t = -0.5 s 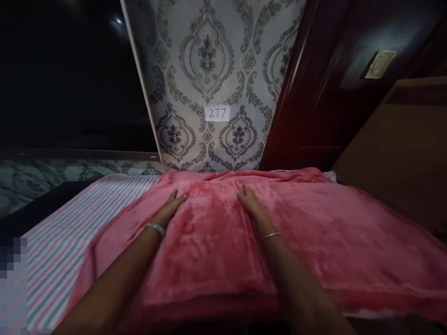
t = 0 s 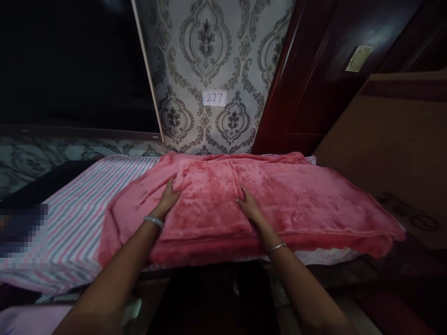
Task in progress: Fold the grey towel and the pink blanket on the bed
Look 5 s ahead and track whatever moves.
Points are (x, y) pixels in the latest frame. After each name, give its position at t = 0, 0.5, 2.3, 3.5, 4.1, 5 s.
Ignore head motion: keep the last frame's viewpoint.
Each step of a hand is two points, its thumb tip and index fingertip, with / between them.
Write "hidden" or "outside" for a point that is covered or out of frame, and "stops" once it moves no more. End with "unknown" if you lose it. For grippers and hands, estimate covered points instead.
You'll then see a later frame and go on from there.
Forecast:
pink fleece blanket: (255, 197) (258, 199) (255, 196) (240, 197) (243, 195) (254, 199)
left hand: (185, 187)/(177, 174) (180, 207)/(169, 191) (196, 185)/(196, 175) (183, 167)/(176, 166) (187, 163)/(185, 163) unknown
right hand: (236, 199)/(238, 184) (240, 212)/(241, 194) unknown

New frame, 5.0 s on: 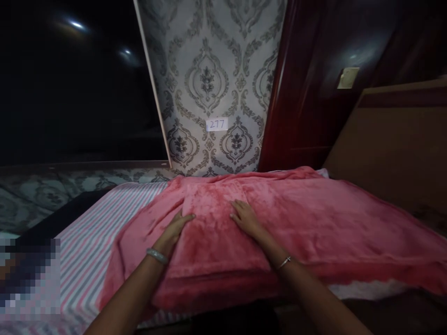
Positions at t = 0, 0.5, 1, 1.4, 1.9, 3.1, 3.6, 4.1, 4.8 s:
pink fleece blanket: (269, 223) (264, 212) (241, 223) (240, 223) (241, 217) (242, 223) (241, 230) (239, 232) (227, 236)
right hand: (232, 214)/(230, 202) (227, 193)/(228, 183) (194, 236)/(198, 218) (246, 223)/(246, 209) (341, 218)/(343, 211) (409, 232)/(416, 241) (402, 236)/(404, 239) unknown

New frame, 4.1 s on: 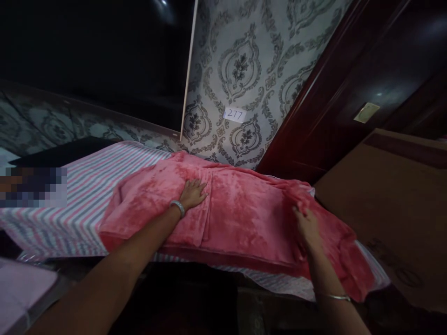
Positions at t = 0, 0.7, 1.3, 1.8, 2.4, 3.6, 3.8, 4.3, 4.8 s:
pink fleece blanket: (223, 212) (214, 211) (223, 207) (214, 209) (217, 206) (213, 205) (211, 204) (209, 202) (210, 206)

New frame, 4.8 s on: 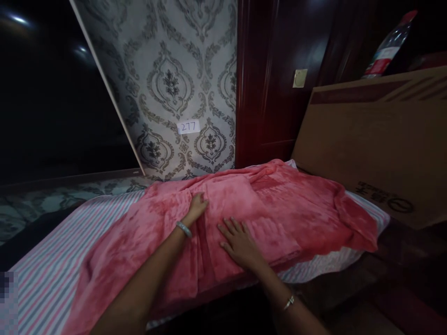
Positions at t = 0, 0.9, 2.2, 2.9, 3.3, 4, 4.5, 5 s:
left hand: (206, 201)/(205, 193) (213, 188)/(209, 179) (227, 205)/(223, 193) (229, 207)/(223, 194) (219, 198)/(210, 192) (224, 200)/(215, 192) (229, 189)/(229, 183) (219, 193)/(214, 188)

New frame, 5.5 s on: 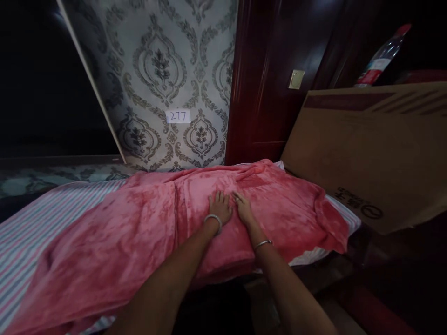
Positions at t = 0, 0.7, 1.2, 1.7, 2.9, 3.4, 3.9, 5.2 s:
pink fleece blanket: (178, 223) (177, 226) (179, 226) (178, 228) (181, 232) (181, 240) (174, 232) (180, 231)
left hand: (232, 204)/(228, 194) (210, 213)/(204, 202) (240, 240)/(235, 220) (224, 259)/(218, 235) (187, 301)/(186, 258) (175, 309)/(173, 263) (118, 255)/(111, 235) (117, 254)/(115, 235)
right hand: (235, 197)/(229, 189) (234, 195)/(230, 188) (239, 218)/(236, 208) (237, 217)/(235, 207) (226, 237)/(225, 222) (230, 247)/(223, 223) (166, 229)/(167, 213) (141, 233)/(145, 216)

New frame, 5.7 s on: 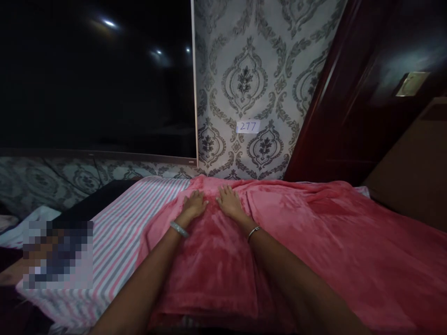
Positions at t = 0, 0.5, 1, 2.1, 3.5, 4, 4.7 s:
left hand: (206, 202)/(203, 194) (206, 203)/(201, 195) (204, 202)/(201, 195) (194, 208)/(190, 198) (204, 274)/(202, 248) (206, 252)/(208, 232) (184, 254)/(180, 236)
right hand: (217, 199)/(218, 189) (219, 205)/(222, 196) (222, 202)/(223, 196) (224, 205)/(222, 196) (217, 239)/(218, 222) (231, 224)/(230, 208) (234, 231)/(235, 217)

